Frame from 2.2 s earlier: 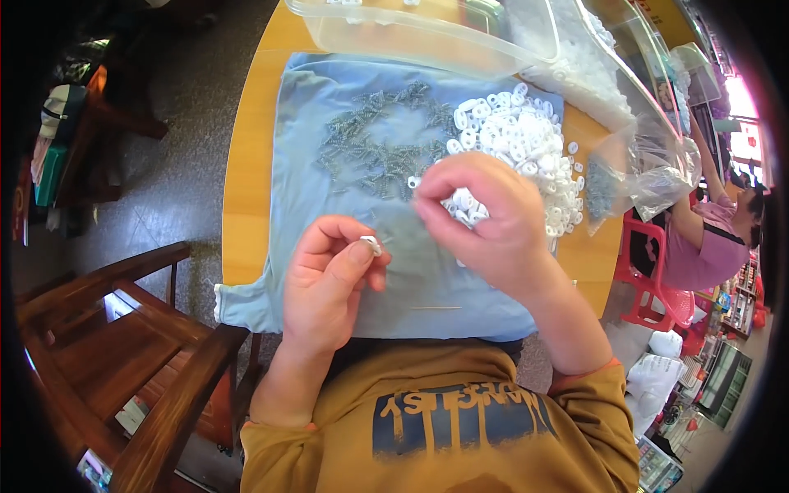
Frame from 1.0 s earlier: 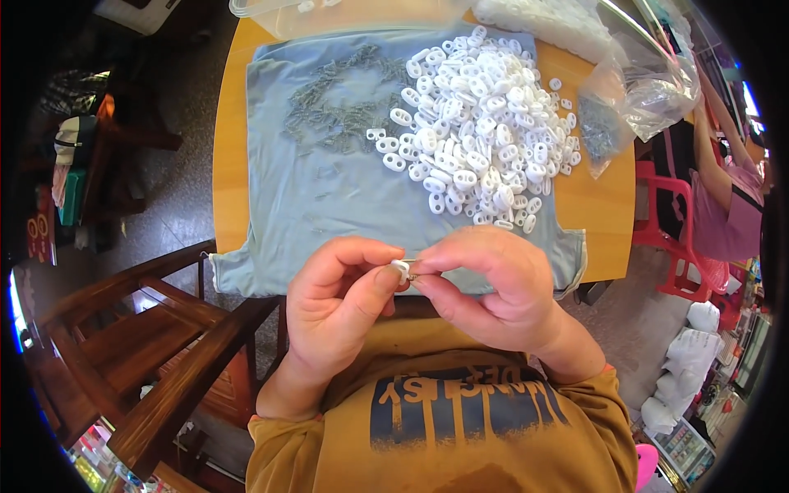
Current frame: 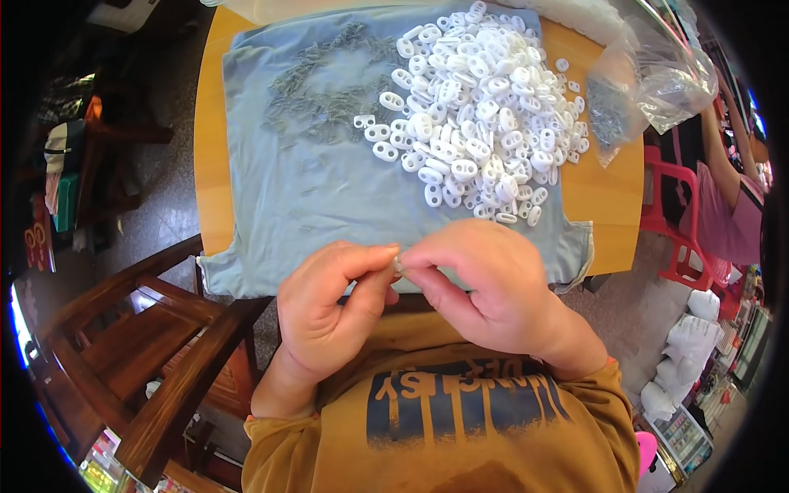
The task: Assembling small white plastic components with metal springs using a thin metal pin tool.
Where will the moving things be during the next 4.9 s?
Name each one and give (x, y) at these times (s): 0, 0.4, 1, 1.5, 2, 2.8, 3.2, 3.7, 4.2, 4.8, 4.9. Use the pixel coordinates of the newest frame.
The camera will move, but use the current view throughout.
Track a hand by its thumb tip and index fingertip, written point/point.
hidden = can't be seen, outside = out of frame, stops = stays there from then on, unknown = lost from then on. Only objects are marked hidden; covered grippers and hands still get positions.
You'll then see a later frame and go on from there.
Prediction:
white plastic cord-lock plunger: (397, 264) (395, 251) (413, 264) (380, 254) (373, 258) (406, 248) (404, 252) (410, 259) (409, 257) (422, 257) (423, 255)
small metal spring: (409, 263) (409, 256) (418, 264) (393, 256) (388, 257) (421, 246) (420, 252) (424, 257) (420, 254) hidden hidden
white oval cord-lock housing: hidden hidden hidden hidden (463, 173) (447, 232) (442, 239) (441, 249) stops
left hand: (383, 270)/(388, 250) (381, 258)/(385, 232) (390, 271)/(403, 252) (368, 260)/(376, 235) (359, 262)/(362, 240) (391, 260)/(400, 217) (391, 264)/(399, 223) (400, 267)/(406, 231) (402, 265)/(406, 233) (405, 272)/(410, 234) (406, 271)/(410, 232)
right hand: (423, 271)/(418, 261) (424, 274)/(431, 236) (419, 281)/(424, 277) (444, 238)/(451, 213) (478, 178)/(475, 165) (474, 232)/(440, 204) (464, 243)/(438, 217) (464, 255)/(437, 226) (445, 264)/(431, 236) (450, 257)/(432, 227) (449, 256)/(430, 229)

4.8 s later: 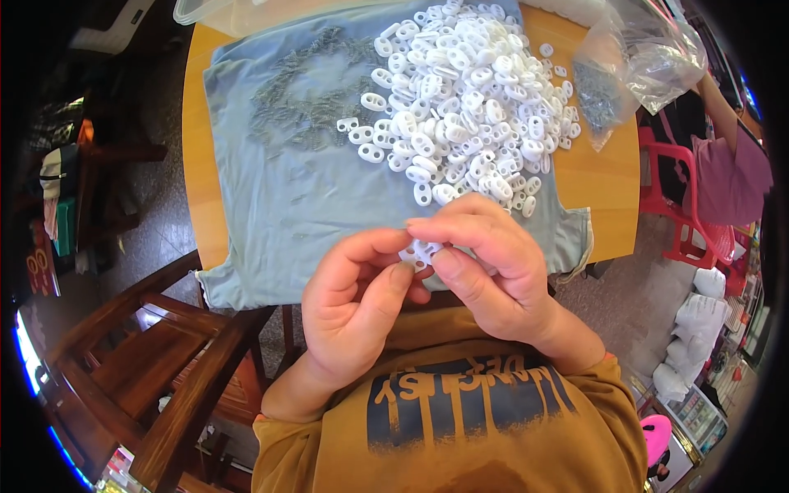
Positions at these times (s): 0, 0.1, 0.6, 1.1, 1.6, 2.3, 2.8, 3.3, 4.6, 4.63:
white plastic cord-lock plunger: (413, 258) (414, 256) (417, 256) (420, 259) (428, 264) (436, 266) (445, 287) (434, 287) (432, 293) (431, 293)
white oval cord-lock housing: (427, 249) (426, 248) (429, 244) (428, 244) (432, 247) (438, 254) (451, 277) (437, 278) (433, 287) (432, 286)
left hand: (396, 274)/(399, 235) (398, 273)/(399, 233) (406, 273)/(405, 231) (412, 273)/(405, 208) (412, 282)/(408, 215) (424, 286)/(413, 224) (431, 306)/(420, 253) (420, 306)/(412, 260) (426, 314)/(415, 281) (424, 314)/(414, 282)
right hand: (440, 256)/(418, 227) (439, 255)/(416, 229) (440, 252)/(430, 230) (443, 271)/(422, 225) (435, 282)/(420, 222) (441, 279)/(427, 236) (451, 298)/(440, 257) (438, 298)/(430, 262) (445, 308)/(452, 282) (443, 307)/(450, 282)

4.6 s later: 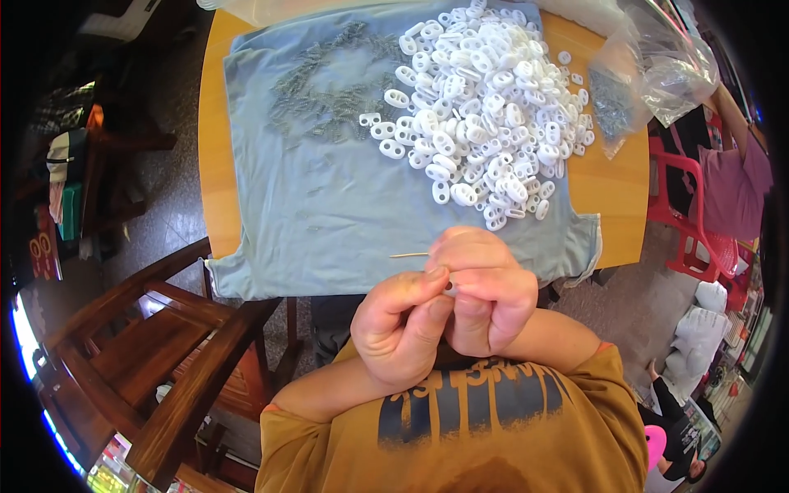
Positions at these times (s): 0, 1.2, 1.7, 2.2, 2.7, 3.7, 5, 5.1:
left hand: (439, 311)/(432, 279) outside (355, 174)/(375, 161) (381, 214)/(393, 205) (396, 242)/(407, 228) (480, 211)/(493, 189) (505, 286)/(540, 270) (501, 287)/(532, 272)
right hand: (461, 304)/(469, 279) (427, 301)/(439, 291) unknown

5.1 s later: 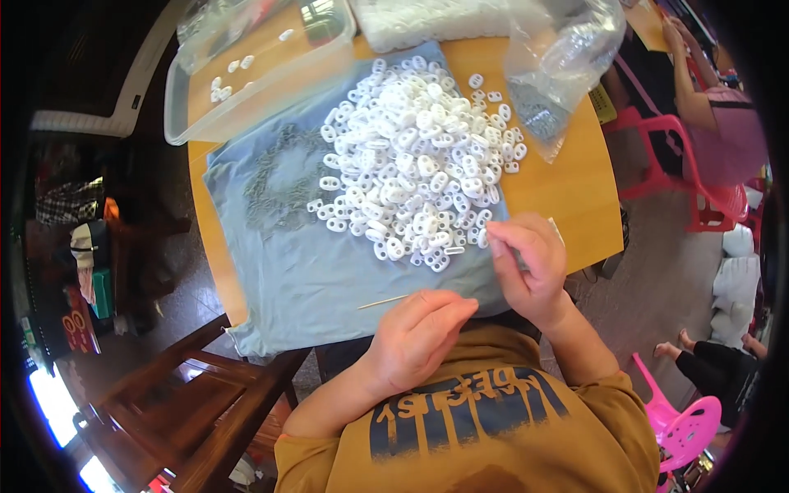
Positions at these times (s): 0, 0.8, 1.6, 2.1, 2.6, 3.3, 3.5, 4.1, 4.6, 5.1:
white plastic cord-lock plunger: hidden (261, 306) (263, 293) (266, 292) (270, 296) (301, 287) (281, 290) (288, 306) (280, 303) (275, 300)
left hand: (456, 319)/(472, 302) (259, 312)/(252, 305) (260, 302)/(254, 287) (262, 300)/(261, 287) (270, 304)/(261, 293) (301, 299)/(295, 291) (283, 301)/(276, 294) (289, 315)/(274, 312) (285, 309)/(267, 295) (278, 308)/(265, 291)
right hand: (494, 241)/(492, 226) (307, 200)/(296, 195) (310, 204)/(308, 204) (302, 201)/(298, 196) (296, 201)/(288, 199) (316, 271)/(304, 250) (310, 232)/(294, 227) (312, 249)/(295, 244) (310, 255)/(301, 248) (299, 267)/(295, 263)

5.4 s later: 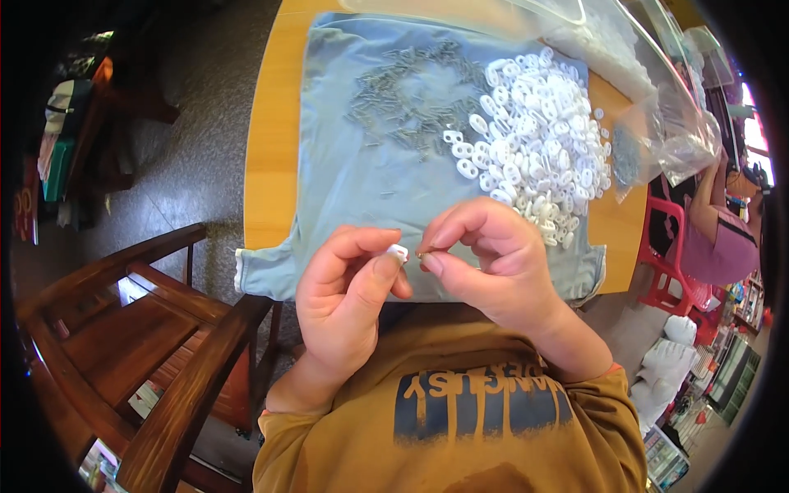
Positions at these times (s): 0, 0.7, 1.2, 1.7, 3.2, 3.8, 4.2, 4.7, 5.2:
white plastic cord-lock plunger: (398, 254) (436, 275) (440, 276) (444, 279) (411, 249) (421, 246) (413, 244) (458, 265) (464, 272)
small metal spring: (419, 255) (450, 278) (452, 281) (461, 281) (421, 255) (432, 250) (424, 251) (470, 273) (475, 275)
left hand: (388, 262)/(390, 232) (423, 283)/(430, 260) (426, 281)/(432, 261) (428, 286)/(437, 263) (395, 248)/(398, 225) (408, 248)/(416, 226) (401, 247)/(407, 216) (443, 270)/(449, 238) (454, 278)/(460, 251)
right hand: (435, 261)/(436, 247) (462, 287)/(469, 276) (462, 285)/(473, 278) (471, 284)/(483, 280) (481, 186)/(482, 177) (476, 195)/(476, 187) (468, 200)/(457, 180) (513, 257)/(499, 239) (512, 273)/(504, 258)

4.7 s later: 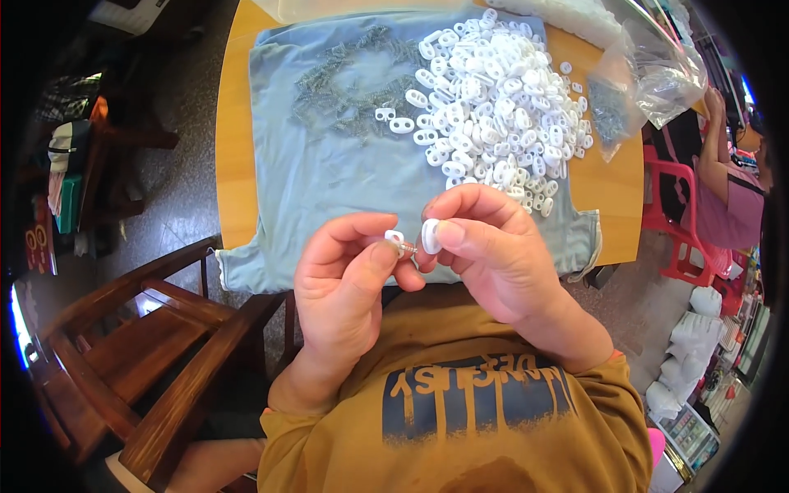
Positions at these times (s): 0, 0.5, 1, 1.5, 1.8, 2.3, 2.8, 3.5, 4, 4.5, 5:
white plastic cord-lock plunger: (394, 242) (403, 249) (399, 248) (397, 238) (395, 238) (396, 247) (399, 257) (403, 252) (405, 250) (415, 260) (418, 269)
small metal spring: (408, 249) (417, 251) (412, 249) (410, 241) (407, 242) (409, 250) (413, 262) (415, 256) (416, 253) (426, 263) hidden
white oval cord-lock housing: (430, 235) (434, 250) (427, 252) (428, 245) (425, 249) (427, 256) (436, 255) (430, 261) (430, 258) (441, 265) (436, 271)
left hand: (378, 249)/(382, 216) (394, 256)/(396, 228) (389, 253)/(390, 228) (390, 243)/(390, 221) (389, 241)/(384, 220) (383, 249)/(381, 229) (390, 259)/(384, 241) (396, 260)/(393, 239) (399, 254)/(394, 236) (405, 265)/(398, 244) (407, 280)/(400, 256)
right hand: (449, 227)/(434, 210) (450, 244)/(443, 229) (442, 253)/(426, 230) (446, 258)/(442, 243) (443, 265)/(436, 252) (443, 274)/(428, 258) (441, 273)/(447, 239) (446, 273)/(445, 259) (445, 268)/(446, 255) (436, 272)/(455, 259) (437, 274)/(460, 272)

